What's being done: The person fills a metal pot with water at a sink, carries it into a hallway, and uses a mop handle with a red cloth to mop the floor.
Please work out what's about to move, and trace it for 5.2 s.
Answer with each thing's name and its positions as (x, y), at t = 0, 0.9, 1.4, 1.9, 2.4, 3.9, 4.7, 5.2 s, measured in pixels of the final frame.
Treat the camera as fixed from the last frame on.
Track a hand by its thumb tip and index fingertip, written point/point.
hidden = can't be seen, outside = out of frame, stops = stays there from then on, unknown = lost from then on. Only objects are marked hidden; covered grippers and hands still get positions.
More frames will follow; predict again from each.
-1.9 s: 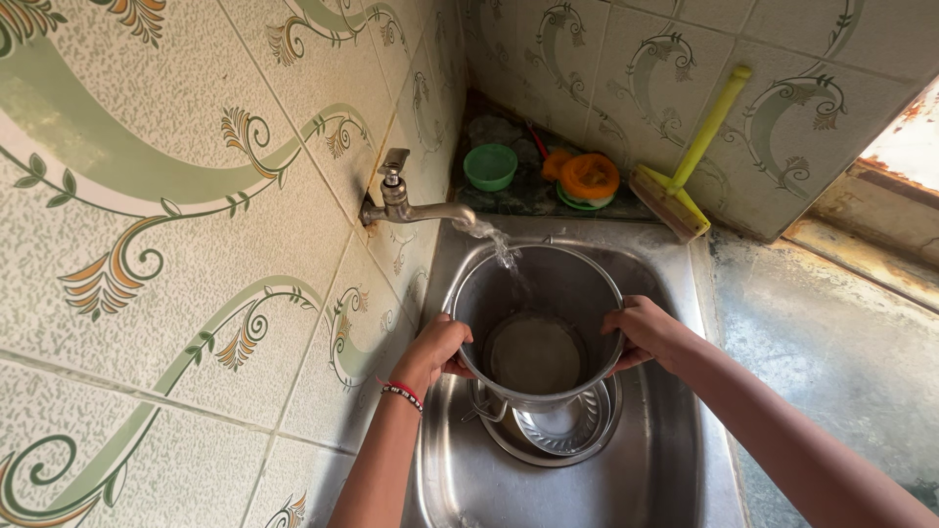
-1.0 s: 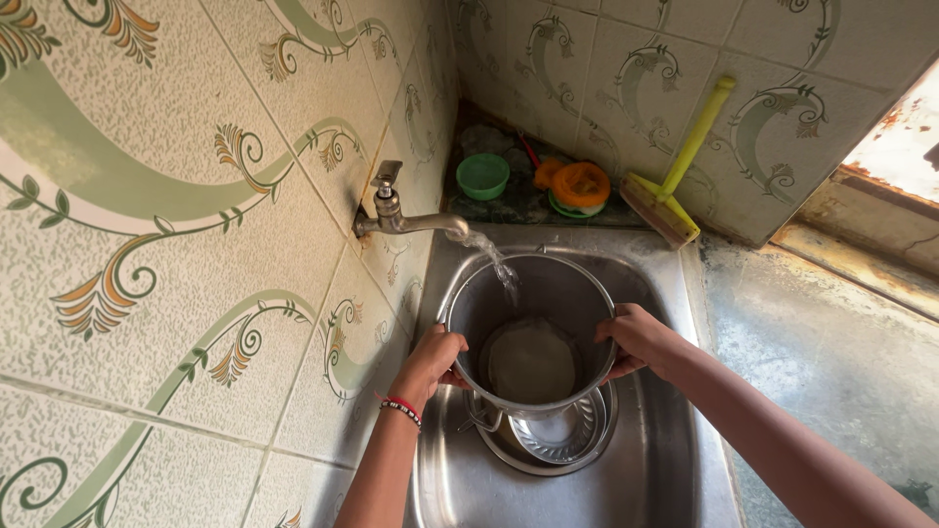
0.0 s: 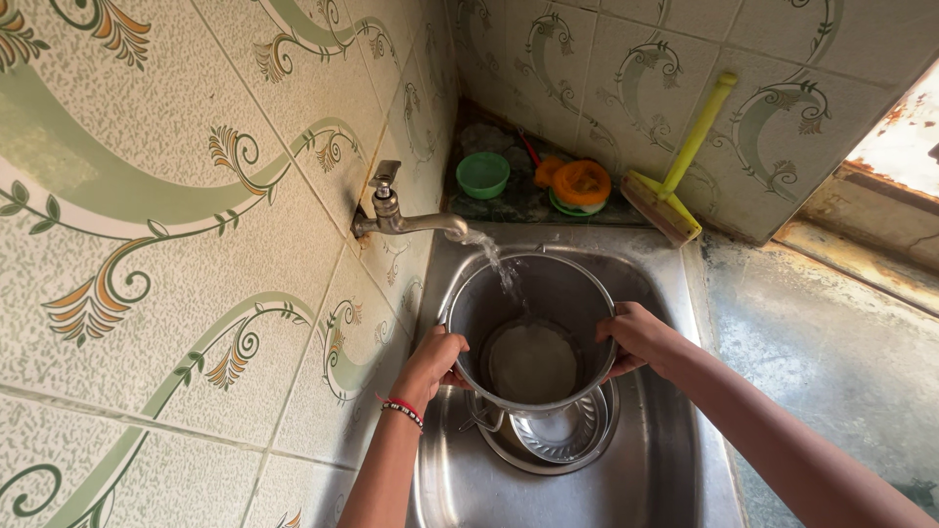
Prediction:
right hand: (598, 333)/(588, 329) (602, 332)/(596, 332) (600, 329)/(592, 327) (598, 334)/(591, 331) (599, 321)/(595, 319) (593, 292)/(601, 313) (595, 312)/(594, 314) (593, 313)/(593, 319)

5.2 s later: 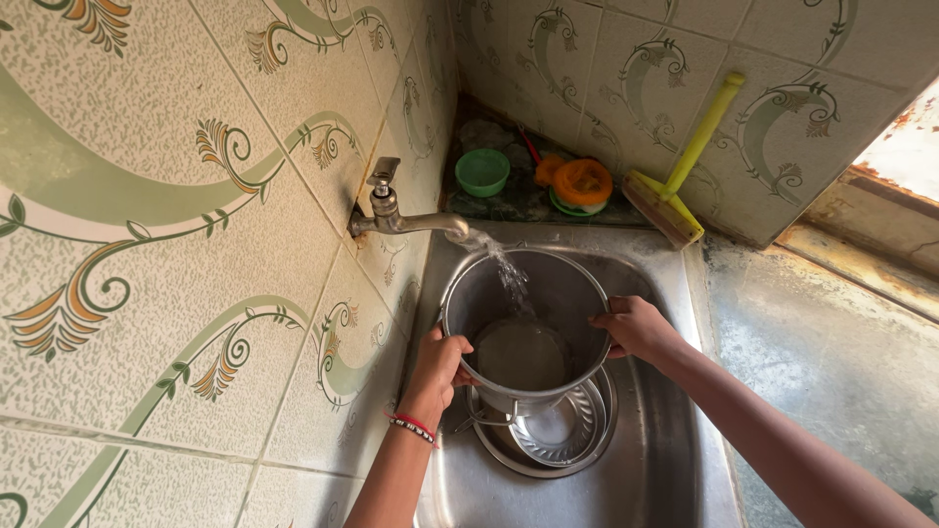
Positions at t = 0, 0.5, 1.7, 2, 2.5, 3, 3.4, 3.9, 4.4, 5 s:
metal pot with wire handle: (525, 327) (524, 325) (532, 321) (535, 323) (538, 328) (524, 346) (555, 383) (626, 466) outside hidden
left hand: (465, 345)/(468, 332) (467, 344)/(470, 329) (469, 338)/(471, 320) (469, 340)/(473, 319) (474, 347)/(473, 327) (459, 370)/(462, 350) (475, 416)/(475, 377) (453, 510)/(476, 510) unknown
right hand: (594, 317)/(594, 323) (594, 311)/(593, 312) (384, 176)/(361, 162) (384, 192)/(412, 181) (382, 206)/(402, 175) (560, 285)/(589, 286) (636, 389)/(633, 403) (750, 504)/(741, 518) outside unknown

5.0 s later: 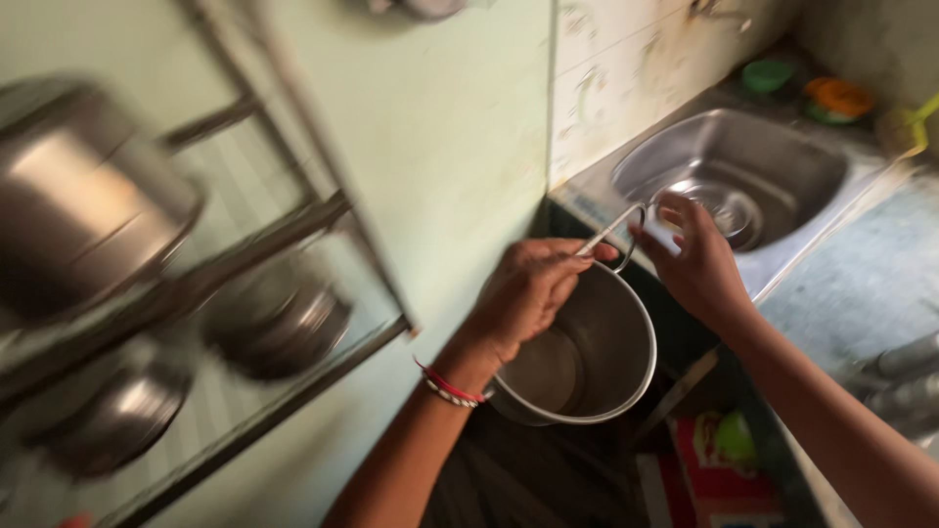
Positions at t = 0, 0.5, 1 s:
metal pot with wire handle: (569, 340) outside outside
left hand: (582, 260)/(612, 263) outside outside
right hand: (639, 233)/(665, 204) (360, 440)/(384, 473) outside

